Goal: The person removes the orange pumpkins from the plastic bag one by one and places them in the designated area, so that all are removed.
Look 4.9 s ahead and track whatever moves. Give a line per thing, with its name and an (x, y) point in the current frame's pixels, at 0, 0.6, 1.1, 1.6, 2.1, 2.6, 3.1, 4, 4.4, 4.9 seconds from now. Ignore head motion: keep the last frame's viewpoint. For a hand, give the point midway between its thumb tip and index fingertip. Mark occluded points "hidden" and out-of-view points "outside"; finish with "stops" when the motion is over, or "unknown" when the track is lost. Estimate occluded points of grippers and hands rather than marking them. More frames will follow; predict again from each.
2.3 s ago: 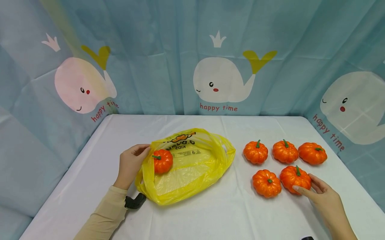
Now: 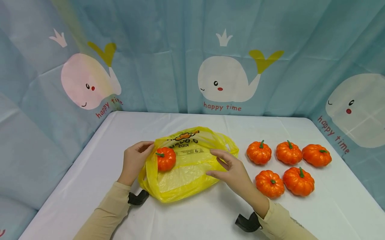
orange toy pumpkin: (165, 159) (165, 159) (165, 159) (165, 159) (166, 158) (166, 159) (172, 159) (204, 157) (219, 160) (240, 158)
right hand: (205, 163) (182, 160) (169, 159) (163, 158) (161, 157) (161, 158) (168, 157) (203, 157) (219, 159) (240, 157)

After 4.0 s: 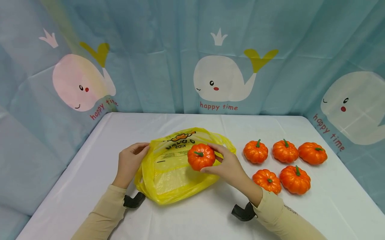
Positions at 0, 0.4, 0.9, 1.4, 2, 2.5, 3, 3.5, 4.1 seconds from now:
orange toy pumpkin: (201, 157) (216, 160) (237, 158) (260, 157) (288, 159) (310, 164) (323, 166) (335, 169) (335, 175)
right hand: (199, 157) (216, 159) (237, 157) (263, 157) (294, 160) (318, 163) (333, 165) (346, 170) (348, 178)

